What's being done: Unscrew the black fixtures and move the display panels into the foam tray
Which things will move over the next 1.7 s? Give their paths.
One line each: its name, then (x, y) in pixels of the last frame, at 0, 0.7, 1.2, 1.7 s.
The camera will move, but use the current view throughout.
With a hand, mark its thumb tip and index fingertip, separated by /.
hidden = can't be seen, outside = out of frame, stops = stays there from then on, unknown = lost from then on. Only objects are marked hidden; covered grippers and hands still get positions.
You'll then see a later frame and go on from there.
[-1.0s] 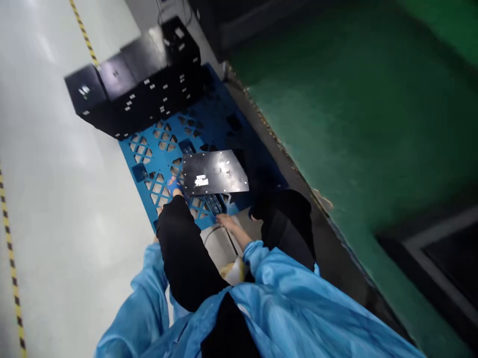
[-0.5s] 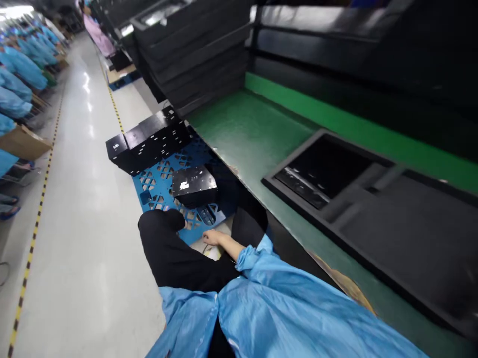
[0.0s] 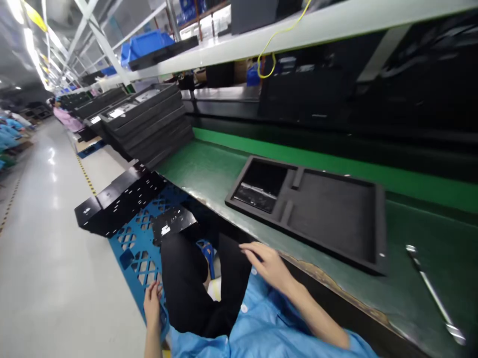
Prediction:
dark gray foam tray: (306, 209) (302, 210) (299, 223) (297, 196)
right hand: (247, 251)/(240, 248) (320, 241)/(335, 228) (328, 247)/(339, 223) (330, 234)/(352, 227)

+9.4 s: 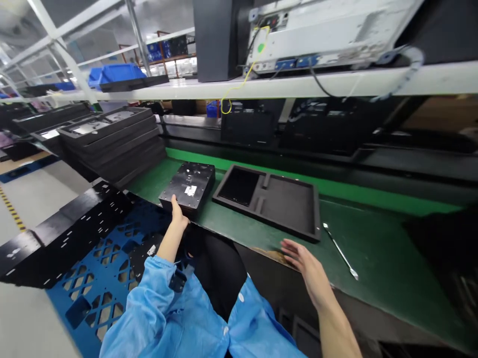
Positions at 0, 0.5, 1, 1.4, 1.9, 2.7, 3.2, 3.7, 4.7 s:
dark gray foam tray: (269, 199) (269, 199) (266, 200) (263, 199) (272, 198) (272, 198) (272, 198) (265, 187) (261, 177)
thin metal hand tool: (341, 251) (337, 247) (339, 243) (338, 243) (338, 255) (250, 207) (246, 198) (261, 194) hidden
black fixture plate with white label: (187, 185) (190, 181) (188, 184) (188, 184) (188, 184) (188, 184) (188, 184) (189, 183) (205, 211)
left hand: (175, 194)/(188, 196) (177, 195)/(170, 188) (258, 217)/(260, 196) (271, 215)/(272, 200) (225, 221)/(230, 214) (201, 202)/(199, 191) (200, 202)/(200, 191) (200, 202)/(200, 192) (203, 241)/(213, 226)
right hand: (297, 245)/(284, 242) (333, 252)/(333, 252) (337, 252)/(339, 248) (335, 254)/(341, 252) (339, 259)/(339, 255) (257, 212)/(256, 210) (255, 207)/(251, 200) (261, 200)/(268, 196) (224, 210)/(218, 208)

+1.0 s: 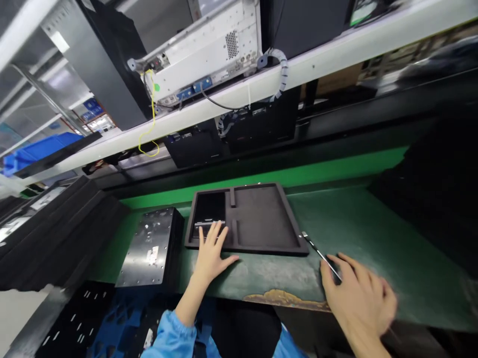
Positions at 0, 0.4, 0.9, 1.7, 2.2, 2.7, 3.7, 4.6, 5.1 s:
dark gray foam tray: (243, 219) (241, 216) (251, 208) (251, 208) (251, 208) (238, 201) (226, 199) stops
thin metal hand tool: (323, 257) (322, 256) (329, 276) (225, 243) (217, 234) (231, 221) hidden (256, 311) (302, 334)
black fixture plate with white label: (147, 248) (147, 248) (147, 248) (147, 248) (147, 248) (149, 248) (175, 281) (263, 274) (259, 264)
left hand: (236, 255)/(228, 229) (249, 244)/(242, 225) (202, 282)/(204, 270) (168, 268)/(159, 258) (169, 268)/(161, 257) (169, 267)/(161, 258) (185, 327)/(184, 306) (237, 321)/(241, 282) (236, 293)/(242, 268)
right hand: (328, 264)/(328, 253) (328, 267)/(332, 258) (333, 277)/(333, 265) (236, 244)/(235, 239) (233, 238)/(226, 229) (236, 225)/(242, 216) (189, 277)/(188, 269) (257, 315)/(267, 337) (310, 341)/(300, 333)

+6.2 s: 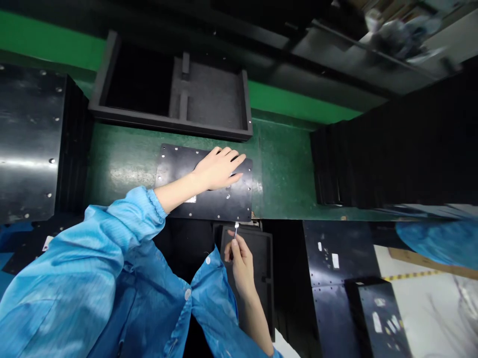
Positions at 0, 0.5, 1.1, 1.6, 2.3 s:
thin metal hand tool: (234, 239) (232, 232) (247, 229) (249, 231) (251, 230)
left hand: (241, 173)/(243, 157) (241, 174)/(243, 157) (240, 181)/(244, 163) (208, 218)/(224, 196) (205, 214)/(215, 204)
right hand: (234, 240)/(229, 233) (232, 236)/(226, 229) (247, 235)/(241, 229) (252, 236)/(248, 236) (253, 235)/(250, 234)

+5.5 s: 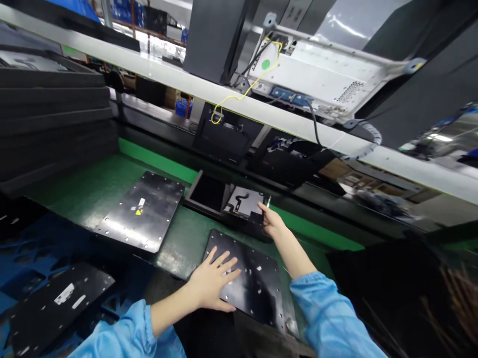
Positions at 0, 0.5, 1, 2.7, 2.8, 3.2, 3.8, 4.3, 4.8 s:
thin metal hand tool: hidden (235, 194) hidden (266, 321) (257, 311) (223, 273) (178, 222) (190, 248) outside
black fixture plate with yellow sticker: (143, 209) (143, 209) (143, 209) (143, 209) (143, 209) (148, 208) (146, 218) (163, 229) (244, 313)
left hand: (238, 314)/(241, 271) (234, 310)/(239, 269) (216, 273)/(215, 249) (194, 264)/(212, 248) (181, 252)/(192, 229) (159, 243)/(172, 220) (149, 257)/(158, 237) (154, 274)/(168, 261) (195, 327)/(214, 322)

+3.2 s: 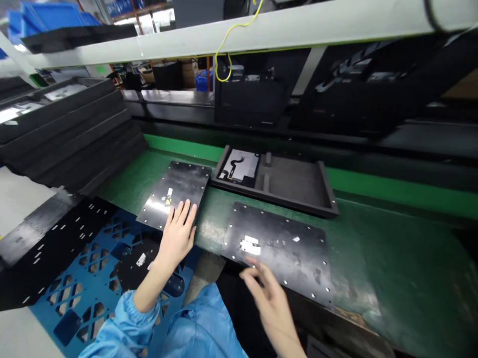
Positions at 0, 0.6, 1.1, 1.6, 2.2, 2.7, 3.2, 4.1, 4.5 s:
thin metal hand tool: (262, 254) (203, 206) (214, 231) (313, 357) (278, 288) (304, 296) (322, 312) (327, 323) (335, 322)
black fixture plate with yellow sticker: (176, 195) (174, 204) (187, 213) (291, 298) (276, 248) (285, 243) stops
left hand: (190, 225)/(197, 204) (183, 239)/(185, 221) (186, 253)/(194, 242) (235, 301)/(254, 302) (238, 266)/(248, 244) (252, 265)/(260, 247) (298, 229)/(290, 213) (317, 239)/(302, 224) (316, 238)/(301, 223)
right hand: (251, 274)/(249, 261) (188, 213)/(200, 216) (202, 230)/(208, 225) (270, 332)/(273, 344) (260, 275)/(253, 281) (277, 277)/(270, 285) (319, 315)/(311, 308) (318, 326)/(307, 311) (332, 329)/(320, 316)

